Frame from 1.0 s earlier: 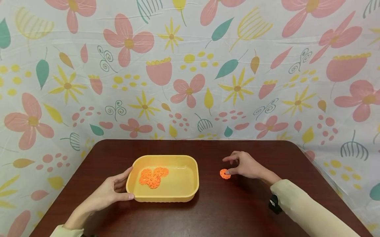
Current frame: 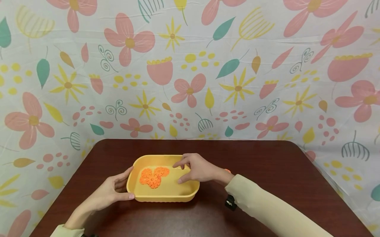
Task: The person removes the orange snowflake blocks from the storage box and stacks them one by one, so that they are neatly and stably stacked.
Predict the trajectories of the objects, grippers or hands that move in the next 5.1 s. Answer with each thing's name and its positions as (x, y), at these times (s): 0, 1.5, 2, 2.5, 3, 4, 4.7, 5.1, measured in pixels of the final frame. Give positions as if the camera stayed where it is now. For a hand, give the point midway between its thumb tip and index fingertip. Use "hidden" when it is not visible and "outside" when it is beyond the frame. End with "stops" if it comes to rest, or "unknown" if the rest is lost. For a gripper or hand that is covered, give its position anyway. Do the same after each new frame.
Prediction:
right hand: (181, 175) (160, 180) (159, 181) (160, 183) (162, 185) (162, 186) (163, 183) (166, 180)

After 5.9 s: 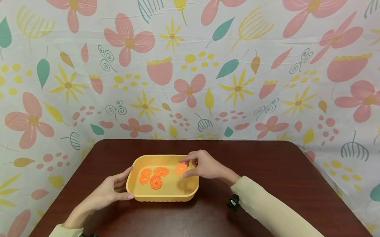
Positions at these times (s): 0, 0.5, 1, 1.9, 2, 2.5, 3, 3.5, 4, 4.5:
orange snowflake block: (181, 169) (204, 164) (220, 166) (227, 172) stops
right hand: (187, 169) (210, 166) (226, 167) (234, 172) (234, 173) (233, 173) stops

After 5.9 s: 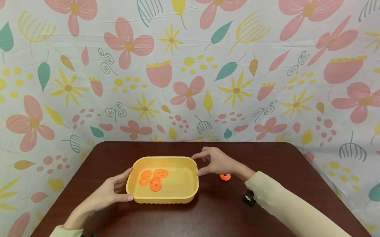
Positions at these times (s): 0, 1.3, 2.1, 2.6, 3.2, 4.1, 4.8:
right hand: (200, 167) (165, 184) (163, 186) (162, 186) (163, 187) (163, 186) (162, 183)

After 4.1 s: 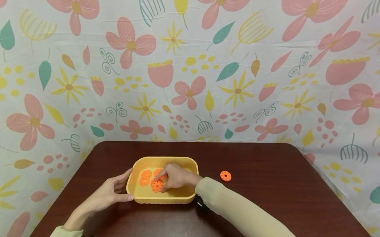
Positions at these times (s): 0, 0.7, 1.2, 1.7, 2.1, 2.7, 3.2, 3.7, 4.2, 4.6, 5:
orange snowflake block: (157, 186) (157, 183) (157, 183) (158, 182) (158, 181) (160, 178) (165, 174) (175, 171) (186, 169) (196, 169) (203, 169)
right hand: (164, 187) (163, 183) (163, 184) (164, 184) (165, 183) (166, 179) (171, 175) (182, 171) (192, 170) (202, 170) (209, 170)

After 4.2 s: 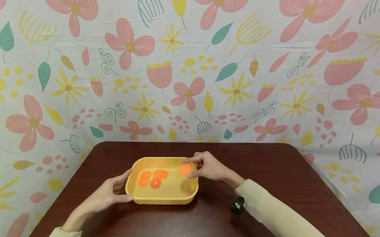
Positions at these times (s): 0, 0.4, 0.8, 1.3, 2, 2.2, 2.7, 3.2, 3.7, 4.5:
orange snowflake block: (185, 169) (195, 170) (202, 170) (217, 170) (225, 172) stops
right hand: (191, 170) (201, 171) (208, 170) (223, 170) (232, 172) (231, 173) stops

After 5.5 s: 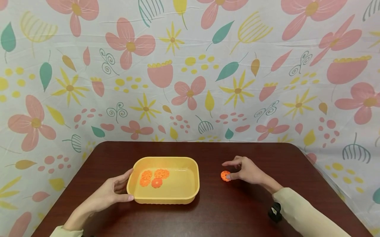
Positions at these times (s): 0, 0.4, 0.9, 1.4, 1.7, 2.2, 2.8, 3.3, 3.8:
right hand: (231, 171) (216, 169) (191, 172) (174, 179) (169, 181) (166, 183) (163, 184) (162, 187) (165, 188)

